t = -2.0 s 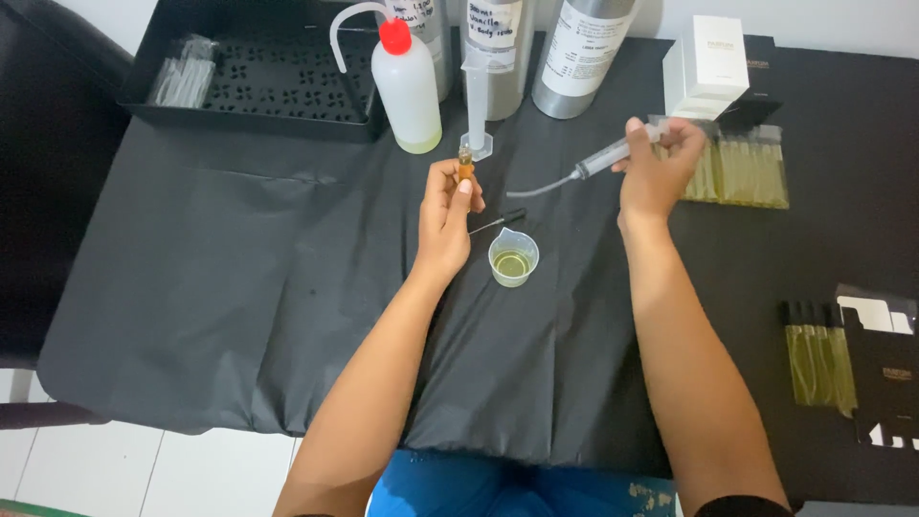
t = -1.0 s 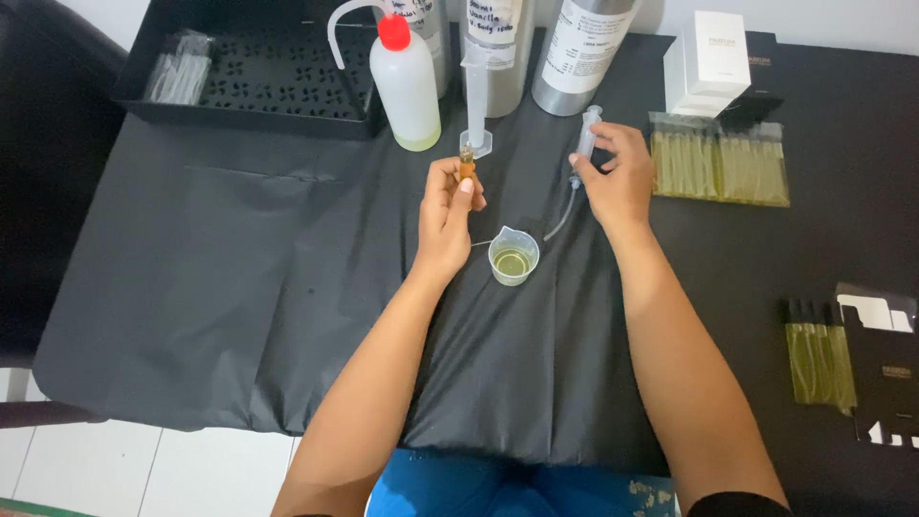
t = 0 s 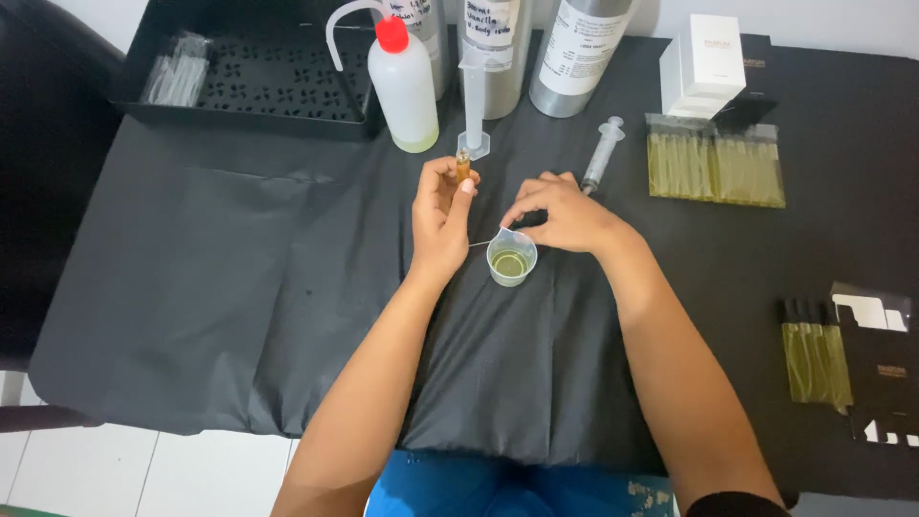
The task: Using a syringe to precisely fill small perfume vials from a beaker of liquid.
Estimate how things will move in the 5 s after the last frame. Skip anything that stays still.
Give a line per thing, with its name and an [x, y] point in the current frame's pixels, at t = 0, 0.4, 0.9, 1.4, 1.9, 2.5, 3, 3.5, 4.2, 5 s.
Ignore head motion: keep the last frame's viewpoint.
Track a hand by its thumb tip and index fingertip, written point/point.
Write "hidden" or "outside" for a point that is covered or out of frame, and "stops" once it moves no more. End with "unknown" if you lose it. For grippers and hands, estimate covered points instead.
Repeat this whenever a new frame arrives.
glass vial of yellow perfume: [462, 169] [466, 171] [483, 180] [488, 190] [493, 194] [481, 190] [483, 189] [479, 194] [480, 201] [480, 202]
black spray pump with dip tube: [485, 243] [524, 203] [593, 164] [599, 180] [560, 176] [505, 168] [511, 166] [504, 171] hidden hidden
small black cap: hidden [545, 197] [575, 191] [616, 184] [573, 178] [539, 168] [515, 162] hidden hidden hidden
left hand: [466, 182]/[466, 169] [468, 181]/[470, 171] [484, 189]/[484, 175] [494, 191]/[494, 177] [499, 196]/[501, 183] [488, 191]/[493, 175] [490, 192]/[493, 176] [492, 194]/[492, 177] [497, 203]/[489, 187] [500, 204]/[494, 181]
right hand: [514, 237]/[506, 228] [534, 212]/[526, 200] [605, 171]/[605, 156] [610, 180]/[607, 169] [572, 177]/[561, 160] [506, 165]/[521, 161] [520, 177]/[512, 158] [499, 170]/[516, 156] [511, 174]/[513, 168] [506, 172]/[535, 183]

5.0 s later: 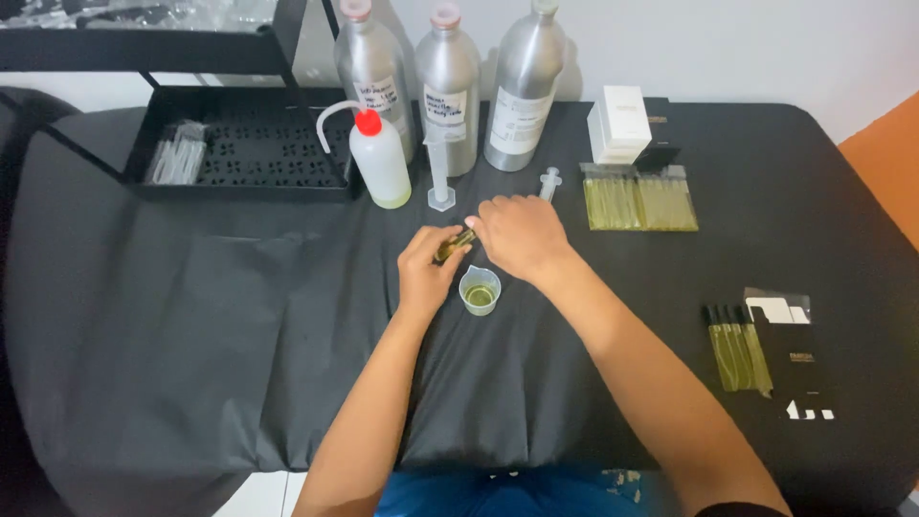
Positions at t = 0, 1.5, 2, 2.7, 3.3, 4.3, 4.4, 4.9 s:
glass vial of yellow perfume: [451, 246] [458, 239] [456, 238] [446, 241] [439, 244] [532, 246] [525, 245] [518, 251]
black spray pump with dip tube: hidden hidden hidden hidden [448, 227] [538, 210] [529, 210] [513, 221]
left hand: [467, 246]/[460, 228] [464, 245]/[464, 228] [460, 242]/[459, 225] [456, 245]/[463, 235] [435, 236]/[458, 230] [439, 231]/[457, 220] stops
right hand: [469, 220]/[494, 227] [475, 230]/[482, 221] [473, 219]/[494, 231] [460, 233]/[469, 242] [507, 240]/[506, 231] [543, 213]/[523, 198] [534, 219]/[517, 209] [515, 228]/[510, 211]

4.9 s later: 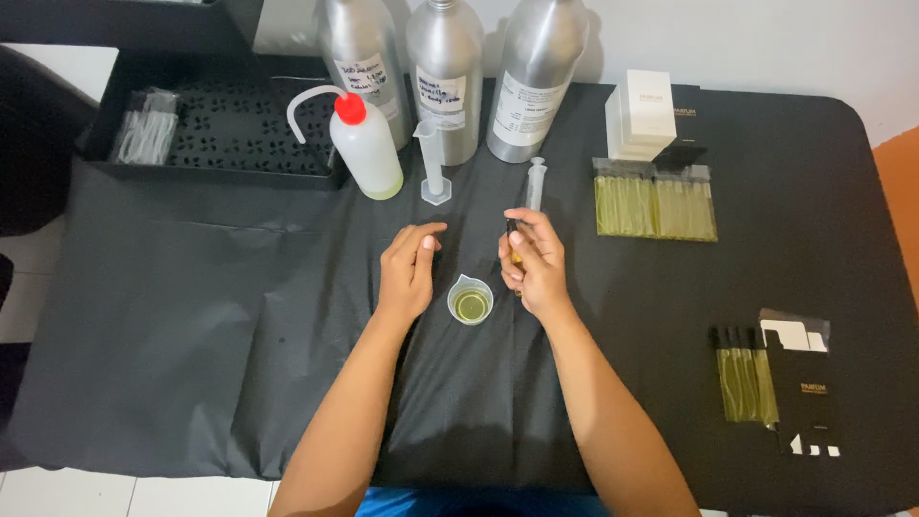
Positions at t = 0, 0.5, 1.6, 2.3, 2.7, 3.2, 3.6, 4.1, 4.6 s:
glass vial of yellow perfume: [514, 260] [520, 262] [520, 273] [522, 273] [520, 274] [520, 276] [520, 276] [522, 276] [528, 284]
black spray pump with dip tube: [511, 227] [518, 226] [525, 242] [524, 238] [522, 241] [520, 244] [520, 245] [522, 240] [533, 247]
right hand: [512, 235]/[508, 215] [521, 231]/[516, 217] [527, 225]/[499, 240] [526, 223]/[498, 238] [524, 225]/[495, 239] [522, 227]/[496, 238] [521, 229]/[496, 240] [526, 226]/[493, 240] [537, 231]/[509, 245]

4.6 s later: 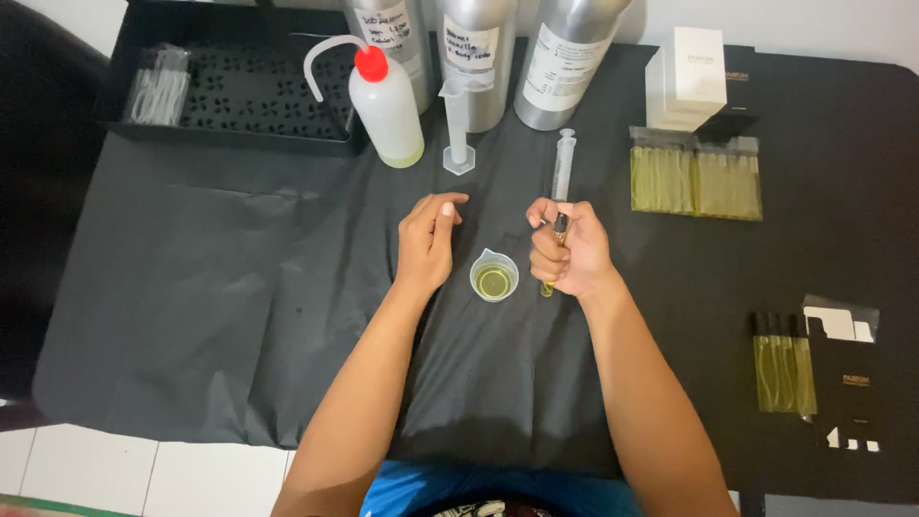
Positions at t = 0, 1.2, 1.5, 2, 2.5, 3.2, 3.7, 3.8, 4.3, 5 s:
glass vial of yellow perfume: [553, 261] [583, 230] [628, 240] [543, 219] [509, 214] [489, 203] [498, 217] stops
black spray pump with dip tube: [560, 223] [598, 180] [634, 197] [581, 195] [548, 193] [518, 176] [535, 204] [537, 207] [535, 216] hidden
small black cap: hidden [544, 226] [544, 226] [544, 226] [548, 222] [555, 216] [563, 209] [559, 214] [555, 218] [546, 219]
left hand: [445, 203]/[467, 200] [446, 205]/[468, 204] [443, 205]/[466, 205] [482, 227]/[489, 212] [488, 235]/[495, 213] [475, 226]/[474, 212] [479, 232]/[487, 218] [478, 233]/[486, 219] [476, 231]/[486, 218] [473, 225]/[482, 216]
right hand: [565, 205]/[534, 220] [589, 191]/[584, 174] [629, 215]/[621, 193] [547, 211]/[562, 195] [511, 209]/[528, 191] [555, 215]/[555, 207] [565, 214]/[564, 201] [558, 220]/[557, 208] [548, 219]/[552, 209] [540, 220]/[545, 206]

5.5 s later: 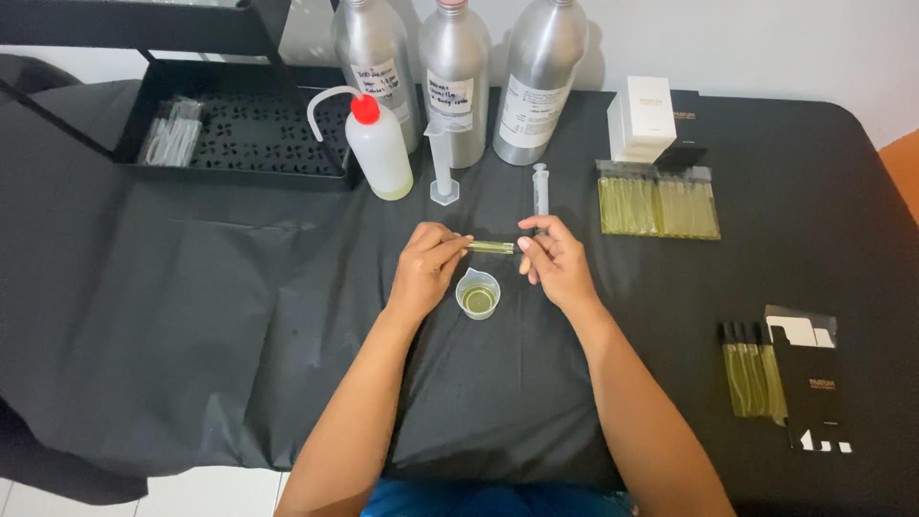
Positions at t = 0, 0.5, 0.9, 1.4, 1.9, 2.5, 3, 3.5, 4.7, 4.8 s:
glass vial of yellow perfume: [488, 247] [487, 241] [486, 240] [492, 245] [543, 249] [688, 365] [726, 385] stops
small black cap: [526, 247] [527, 236] [525, 236] [533, 236] [579, 217] [687, 315] [721, 331] stops
left hand: [461, 247]/[469, 241] [463, 243]/[469, 236] [461, 243]/[467, 235] [472, 253]/[476, 243] [477, 259]/[483, 241] [459, 253]/[482, 245] [462, 248]/[484, 242] [466, 249]/[484, 243] stops
right hand: [523, 240]/[520, 228] [525, 246]/[521, 231] [523, 241]/[518, 234] [525, 234]/[522, 246] [566, 230]/[572, 226] [683, 331]/[689, 306] [715, 344]/[713, 318] [714, 343]/[724, 314] [723, 347]/[735, 320] [720, 341]/[734, 315]

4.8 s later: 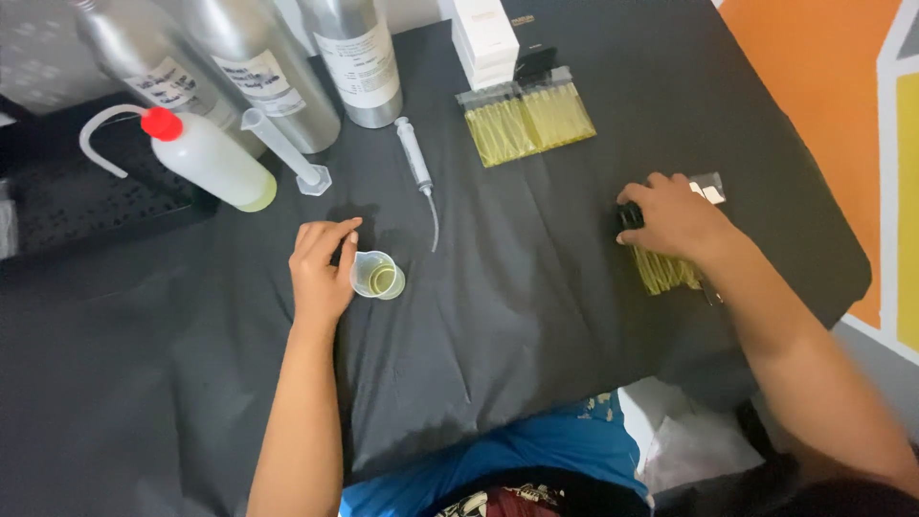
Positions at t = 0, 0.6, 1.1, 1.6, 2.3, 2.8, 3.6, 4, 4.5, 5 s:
clear plastic syringe with tube: [415, 158] [415, 158] [415, 158] [415, 158] [415, 158] [415, 158] [415, 158] [415, 158] [415, 158] [434, 152]
empty clear glass vial: hidden hidden hidden hidden hidden [141, 118] [176, 138] [59, 144] [236, 265] [315, 237]
capped black spray pump with dip tube: hidden hidden hidden hidden hidden hidden hidden [87, 151] [275, 256] [343, 234]
left hand: [351, 234]/[361, 222] [311, 228]/[317, 219] [239, 225]/[246, 220] [125, 206]/[118, 198] [181, 177]/[180, 177] [146, 142]/[141, 125] [188, 160]/[182, 162] [96, 154]/[77, 177] [249, 277]/[252, 278] [318, 252]/[316, 247]
right hand: [622, 232]/[629, 203] [409, 201]/[433, 216] [422, 205]/[407, 199] [429, 213]/[414, 203] [431, 215]/[419, 206] [431, 213]/[420, 207] [436, 210]/[421, 202] [430, 206]/[421, 198] [458, 185]/[456, 122] [446, 179]/[481, 118]

